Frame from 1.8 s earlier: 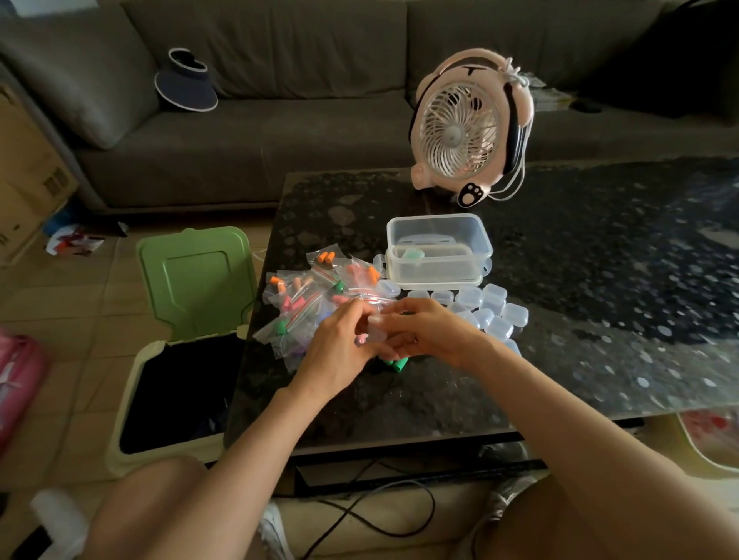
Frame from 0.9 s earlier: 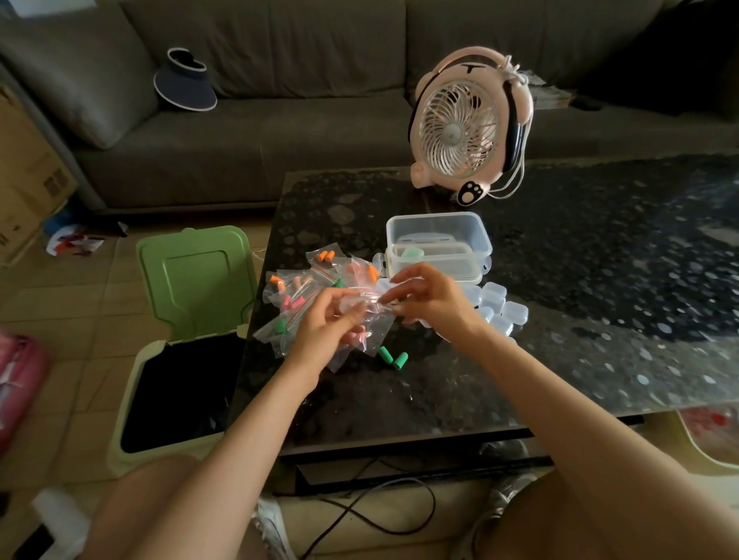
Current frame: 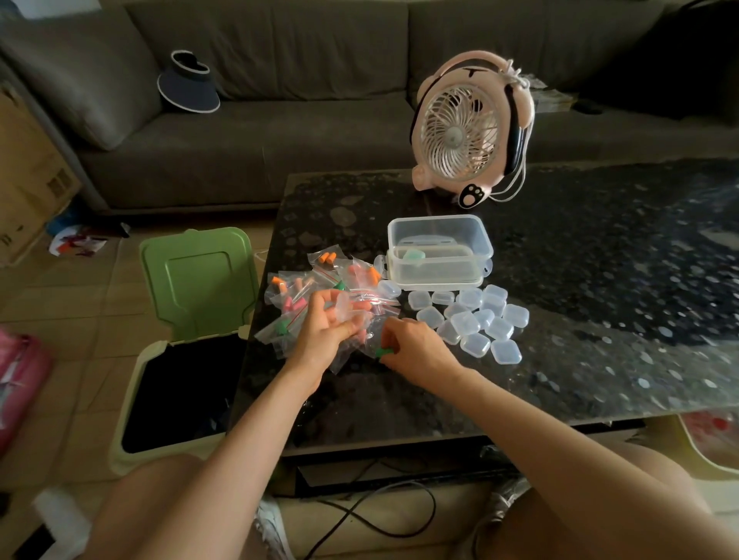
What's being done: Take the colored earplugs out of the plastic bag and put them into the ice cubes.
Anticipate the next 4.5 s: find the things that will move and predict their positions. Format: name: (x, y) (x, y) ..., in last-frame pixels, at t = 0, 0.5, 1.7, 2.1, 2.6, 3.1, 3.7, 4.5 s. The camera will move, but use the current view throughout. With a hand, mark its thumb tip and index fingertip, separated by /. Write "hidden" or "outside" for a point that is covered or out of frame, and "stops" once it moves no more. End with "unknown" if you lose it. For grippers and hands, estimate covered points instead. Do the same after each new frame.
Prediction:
small clear plastic case: (344, 307) (361, 319) (375, 321) (407, 297) (444, 246) stops
pair of green earplugs: (386, 352) (376, 319) (375, 323) (406, 300) (444, 247) stops
clear zip bag: (271, 334) (271, 334) (271, 334) (271, 334) (258, 330) (217, 294) hidden hidden
clear zip bag: (307, 346) (307, 346) (307, 346) (307, 346) (307, 346) (307, 346) (307, 346) (316, 331)
left hand: (366, 319)/(345, 299) (382, 330)/(353, 297) (399, 343)/(378, 293) (367, 318)/(353, 293) (325, 323)/(295, 303) (184, 297)/(176, 300) (216, 332)/(208, 326) (346, 362)/(329, 343)
right hand: (384, 354)/(387, 345) (373, 324)/(378, 313) (378, 314)/(375, 308) (403, 294)/(411, 277) (434, 264)/(434, 250) (421, 312)/(415, 300) (418, 317)/(417, 301) (387, 321)/(386, 312)

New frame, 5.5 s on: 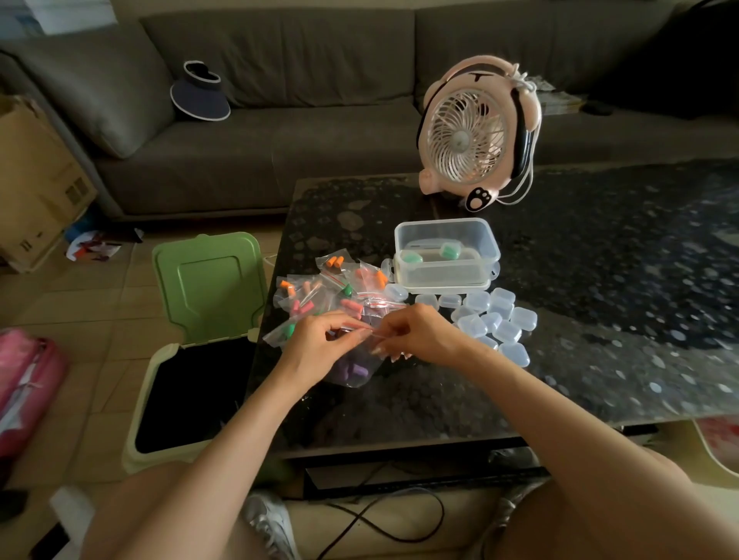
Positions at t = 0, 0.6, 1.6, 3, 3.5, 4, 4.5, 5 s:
clear zip bag: (352, 360) (346, 353) (372, 380) (396, 372) (381, 363) (373, 365) (366, 374) (388, 384)
purple earplug: (344, 371) (335, 371) (367, 400) (398, 391) (374, 388) (362, 388) (353, 395) (386, 408)
purple earplug: (360, 372) (353, 368) (384, 390) (414, 383) (394, 381) (382, 384) (373, 391) (404, 399)
left hand: (367, 334)/(372, 328) (355, 326)/(355, 327) (390, 341)/(372, 331) (379, 336)/(378, 335) (376, 328)/(374, 328) (381, 335)/(384, 330) (380, 336)/(381, 335) (390, 353)/(381, 342)
right hand: (374, 349)/(376, 345) (397, 336)/(374, 316) (382, 352)/(380, 339) (399, 340)/(396, 334) (386, 332)/(388, 334) (390, 336)/(392, 342) (391, 356)/(384, 347) (401, 353)/(386, 344)

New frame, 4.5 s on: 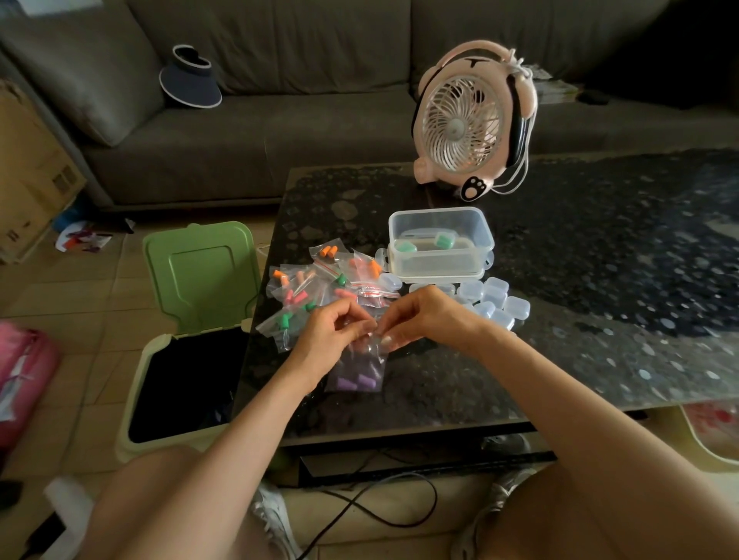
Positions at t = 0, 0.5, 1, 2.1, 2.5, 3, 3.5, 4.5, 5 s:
clear zip bag: (359, 363) (381, 373) (391, 334) (413, 344) (398, 335) (399, 328) (396, 323) (346, 316) (348, 330)
purple earplug: (346, 383) (379, 397) (415, 358) (412, 349) (400, 339) (386, 354) (391, 360) stops
purple earplug: (366, 380) (397, 388) (419, 348) (424, 338) (410, 331) (410, 327) (404, 353) (402, 351) (407, 356)
left hand: (374, 325)/(374, 324) (383, 342)/(374, 331) (367, 321)/(358, 326) (389, 337)/(387, 347) (373, 337)/(373, 335) (377, 337)/(374, 339) (382, 339)/(379, 341) (320, 304)/(312, 310) (331, 310)/(315, 302)
right hand: (384, 345)/(377, 336) (394, 342)/(379, 333) (399, 343)/(398, 321) (436, 332)/(423, 324) (427, 322)/(427, 317) (425, 305)/(422, 300) (417, 298)/(418, 288) (395, 366)/(398, 345) (460, 320)/(445, 303)

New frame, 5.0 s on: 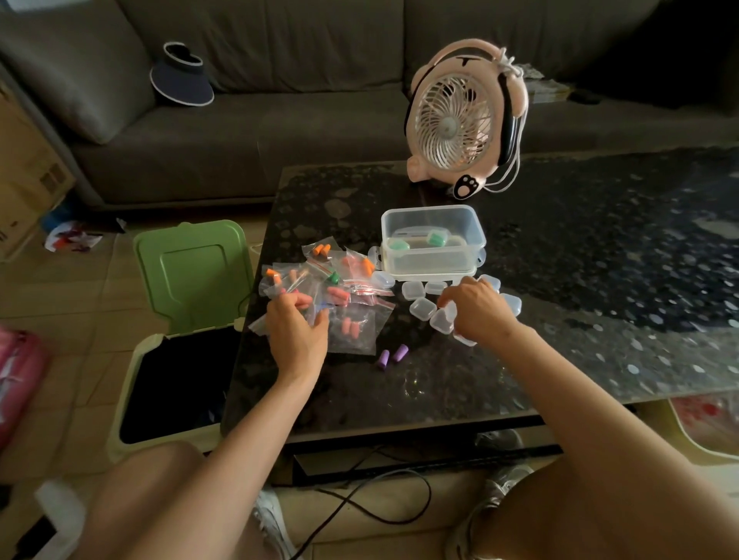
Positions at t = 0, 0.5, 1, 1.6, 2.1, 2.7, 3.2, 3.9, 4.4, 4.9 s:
clear zip bag: (341, 328) (352, 338) (352, 338) (352, 338) (352, 338) (352, 338) (352, 338) (352, 338) (352, 338) (335, 337)
purple earplug: (383, 359) (383, 359) (383, 359) (383, 359) (383, 359) (383, 359) (391, 308) (374, 325) (434, 226) (427, 244)
purple earplug: (401, 353) (401, 353) (401, 353) (401, 353) (398, 311) (357, 310) (370, 327) (369, 326) (428, 226) (421, 244)
small clear plastic case: (446, 316) (382, 315) (373, 317) (371, 305) (369, 319) (351, 307) (367, 320) (371, 324) (432, 225) (424, 243)
left hand: (324, 308)/(307, 300) (397, 336)/(381, 295) (381, 325)/(374, 302) (379, 311)/(357, 287) (367, 325)/(358, 301) (362, 317)/(340, 295) (369, 327)/(360, 302) (387, 340)/(373, 306) (340, 322)/(310, 303) (355, 353)/(335, 330)
right hand: (452, 317)/(437, 300) (391, 318)/(379, 298) (376, 319)/(366, 306) (396, 309)/(385, 304) (396, 314)/(404, 308) (399, 348)/(384, 336) (386, 309)/(392, 303) (371, 320)/(375, 309) (431, 235)/(440, 232) (417, 274)/(413, 267)

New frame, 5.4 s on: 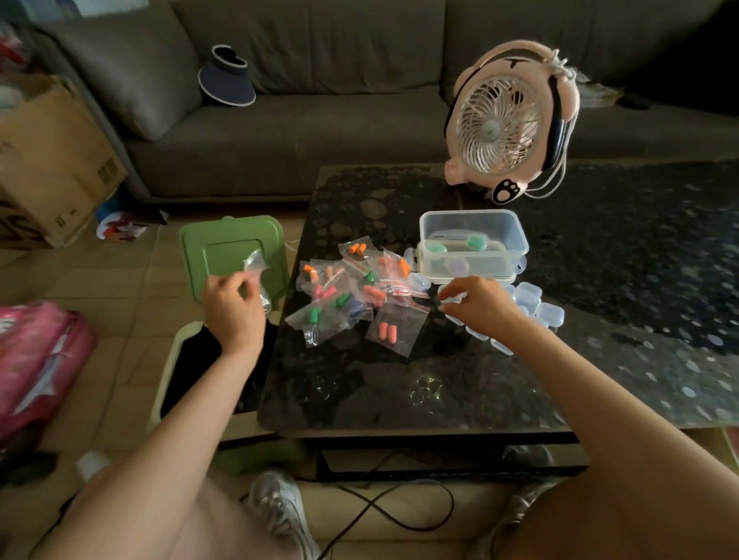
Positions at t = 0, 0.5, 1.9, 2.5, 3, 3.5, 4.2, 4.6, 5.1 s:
clear zip bag: (396, 327) (396, 327) (407, 335) (415, 341) (405, 346) (407, 348) (418, 349) (418, 352) (408, 330)
pink earplug: (383, 330) (383, 330) (394, 351) (409, 363) (394, 365) (396, 365) (411, 366) (411, 367) (429, 351)
pink earplug: (393, 334) (393, 334) (403, 349) (418, 358) (404, 363) (407, 364) (422, 364) (422, 368) (437, 342)
left hand: (248, 280)/(249, 283) (222, 342)/(217, 343) (408, 307)/(414, 318) (414, 309)/(419, 311) (426, 317)/(395, 324) (426, 317)/(419, 308) (421, 335)/(419, 317) (419, 328)/(413, 326) (393, 309)/(391, 302)
right hand: (440, 304)/(439, 294) (436, 312)/(430, 301) (423, 334)/(418, 307) (425, 334)/(418, 308) (425, 327)/(421, 312) (425, 333)/(430, 329) (431, 343)/(416, 327) (425, 341)/(426, 329) (438, 336)/(439, 336)

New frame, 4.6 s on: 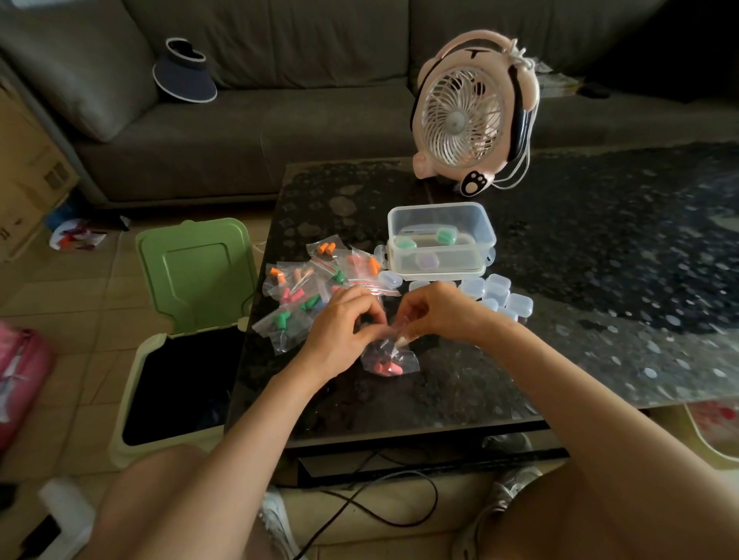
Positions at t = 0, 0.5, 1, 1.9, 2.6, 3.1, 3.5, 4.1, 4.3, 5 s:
clear zip bag: (389, 352) (379, 330) (386, 321) (375, 322) (378, 317) (381, 308) (379, 301) (383, 271) (388, 256) (388, 256)
pink earplug: (382, 368) (400, 351) (411, 329) (369, 331) (373, 346) stops
pink earplug: (394, 368) (407, 341) (411, 318) (385, 322) (392, 305) (396, 301) (373, 318) (351, 324) (351, 325) (355, 330)
small clear plastic case: hidden hidden hidden hidden hidden (430, 309) (430, 309) (430, 309) (430, 309) (401, 306)
left hand: (388, 328)/(383, 326) (360, 311)/(358, 303) (365, 315)/(361, 319) (343, 315)/(349, 322) (355, 320)/(359, 330) (358, 320)/(359, 314) (361, 319)/(360, 315) (349, 316)/(340, 310) (353, 318)/(341, 314) (359, 332)/(351, 319)
right hand: (395, 340)/(396, 328) (409, 334)/(410, 334) (411, 299)/(417, 303) (412, 328)/(398, 317) (401, 296)/(408, 296) (406, 288)/(415, 288) (405, 286)/(413, 285) (418, 261)/(419, 257) (416, 288)/(419, 267) (395, 318)/(394, 298)

